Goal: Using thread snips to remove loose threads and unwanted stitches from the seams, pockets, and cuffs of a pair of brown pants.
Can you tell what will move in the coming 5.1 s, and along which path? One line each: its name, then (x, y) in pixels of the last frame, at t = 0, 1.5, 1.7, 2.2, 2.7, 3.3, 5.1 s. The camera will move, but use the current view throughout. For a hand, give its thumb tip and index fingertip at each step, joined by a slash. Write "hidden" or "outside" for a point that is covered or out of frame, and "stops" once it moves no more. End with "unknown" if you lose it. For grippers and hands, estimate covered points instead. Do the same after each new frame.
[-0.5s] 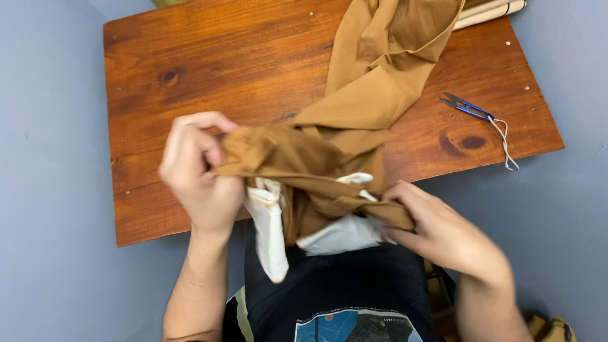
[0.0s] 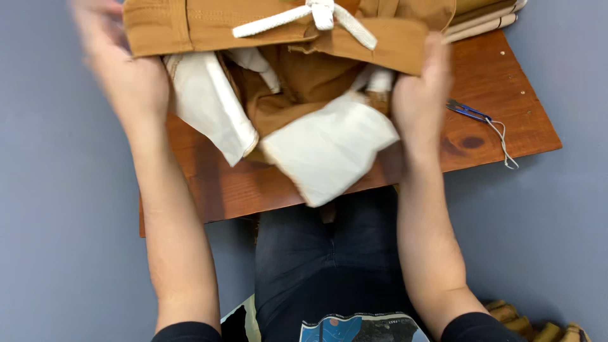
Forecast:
brown pants with white drawstring: (295, 76) (296, 121) (297, 127) (270, 102) (305, 114) (330, 174) outside
blue thread snips with white cord: (467, 111) (251, 29) (238, 42) (242, 52) stops
left hand: (147, 19)/(136, 3) (252, 207)/(254, 216) (258, 221)/(256, 227) (196, 191)/(199, 183) (104, 184)/(128, 196) (205, 208)/(196, 206) (517, 284)/(536, 272)
right hand: (401, 64)/(403, 48) (264, 23)/(267, 22) (252, 40)/(253, 38) (354, 106)/(338, 59) outside (350, 134)/(368, 117) unknown

